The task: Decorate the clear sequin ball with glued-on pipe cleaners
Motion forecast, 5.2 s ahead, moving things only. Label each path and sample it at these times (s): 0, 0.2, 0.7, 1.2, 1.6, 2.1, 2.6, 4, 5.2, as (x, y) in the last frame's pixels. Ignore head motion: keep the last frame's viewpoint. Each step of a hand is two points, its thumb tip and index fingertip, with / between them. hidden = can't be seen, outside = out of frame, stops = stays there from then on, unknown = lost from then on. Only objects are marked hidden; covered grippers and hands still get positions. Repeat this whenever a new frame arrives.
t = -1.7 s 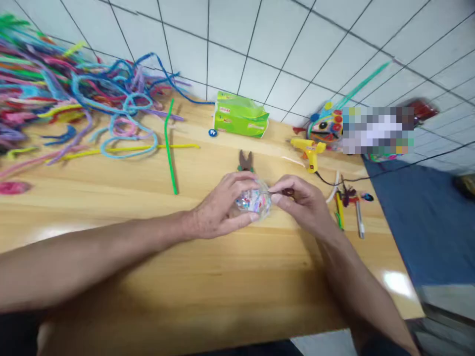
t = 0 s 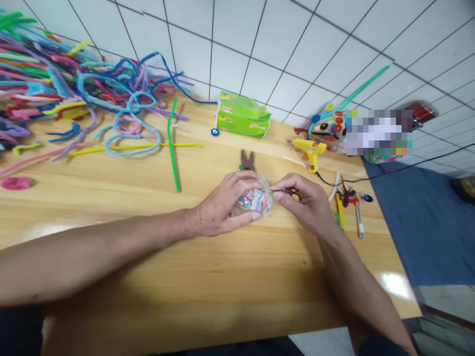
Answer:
small metal scissors: (286, 191) (286, 191) (286, 193) (285, 192) (288, 194) (282, 202) (283, 201) (276, 207) (276, 206)
left hand: (257, 218)/(267, 188) (257, 218)/(267, 189) (258, 219)/(267, 188) (257, 218)/(267, 189) (255, 216)/(266, 188) (254, 214)/(266, 188) (253, 210)/(264, 187) (257, 203)/(262, 181) (256, 211)/(262, 181)
right hand: (273, 193)/(271, 194) (273, 193)/(271, 194) (271, 195)/(269, 195) (273, 194)/(271, 194) (276, 196)/(275, 198) (271, 204)/(269, 205) (271, 202)/(268, 204) (258, 209)/(264, 190) (261, 206)/(260, 200)

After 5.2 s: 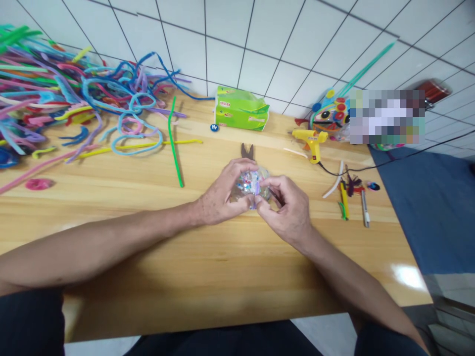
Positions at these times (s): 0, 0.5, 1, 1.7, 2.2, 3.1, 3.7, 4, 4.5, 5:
small metal scissors: (275, 196) (277, 195) (277, 194) (295, 185) (304, 180) stops
short light purple pipe cleaner: (256, 188) (256, 196) (253, 230) (258, 232) (253, 234) (265, 211) (256, 227) (260, 223) (265, 207) (262, 195)
right hand: (261, 197)/(259, 190) (263, 192)/(259, 191) (262, 192)/(260, 190) (292, 171)/(289, 172) (254, 230)/(248, 229) (267, 210)/(254, 212) (263, 235)/(253, 238) (266, 227)/(257, 230) (264, 205)/(259, 209) (260, 191)/(263, 196)

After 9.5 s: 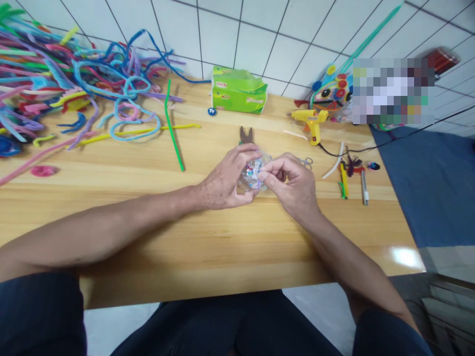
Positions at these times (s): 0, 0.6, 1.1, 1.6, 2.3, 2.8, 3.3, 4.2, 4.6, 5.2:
yellow hot glue gun: (312, 120) (312, 120) (312, 120) (312, 120) (311, 116) (321, 139) (305, 149) (299, 154) (299, 154) (294, 157)
short light purple pipe cleaner: (258, 180) (256, 177) (257, 177) (258, 174) stops
right hand: (261, 173)/(263, 175) (259, 176)/(264, 171) (311, 137)/(315, 139) (309, 156)/(309, 154) (309, 127)/(312, 123) (294, 164)/(310, 168) (295, 169)/(303, 165) (304, 170)/(303, 167) (305, 170)/(305, 165) (306, 172)/(304, 170)

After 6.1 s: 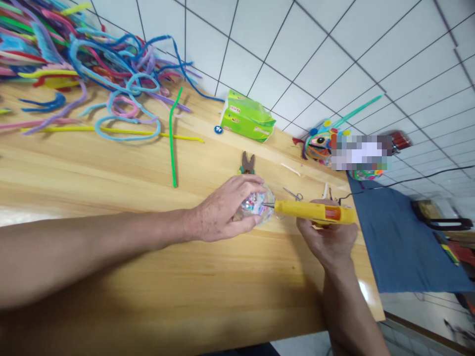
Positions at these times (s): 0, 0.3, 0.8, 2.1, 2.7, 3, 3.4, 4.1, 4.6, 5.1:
small metal scissors: (295, 194) (295, 194) (295, 194) (295, 194) (295, 194) (295, 194) (295, 194) (297, 196) (307, 203) (282, 220)
yellow hot glue gun: (315, 212) (315, 212) (314, 213) (313, 212) (312, 211) (313, 210) (320, 165) (310, 161) stops
right hand: (303, 212)/(304, 207) (303, 212)/(305, 207) (302, 213)/(303, 208) (302, 212)/(301, 208) (302, 211)/(301, 207) (301, 211)/(301, 206) (313, 171)/(314, 168) (300, 192)/(298, 190) (297, 202)/(298, 202) (273, 217)/(274, 221)

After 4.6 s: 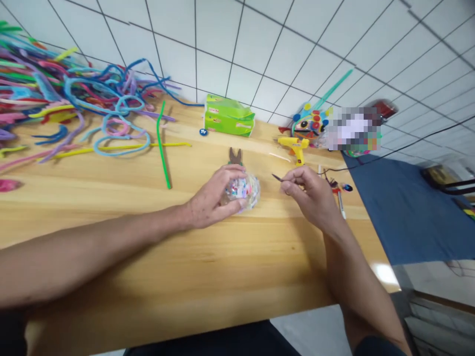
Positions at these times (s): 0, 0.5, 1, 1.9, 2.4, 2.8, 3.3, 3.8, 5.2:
small metal scissors: (286, 182) (259, 198) stops
right hand: (280, 184)/(282, 184) (258, 200)/(259, 203) (257, 197)/(257, 202) (255, 197)/(256, 203) stops

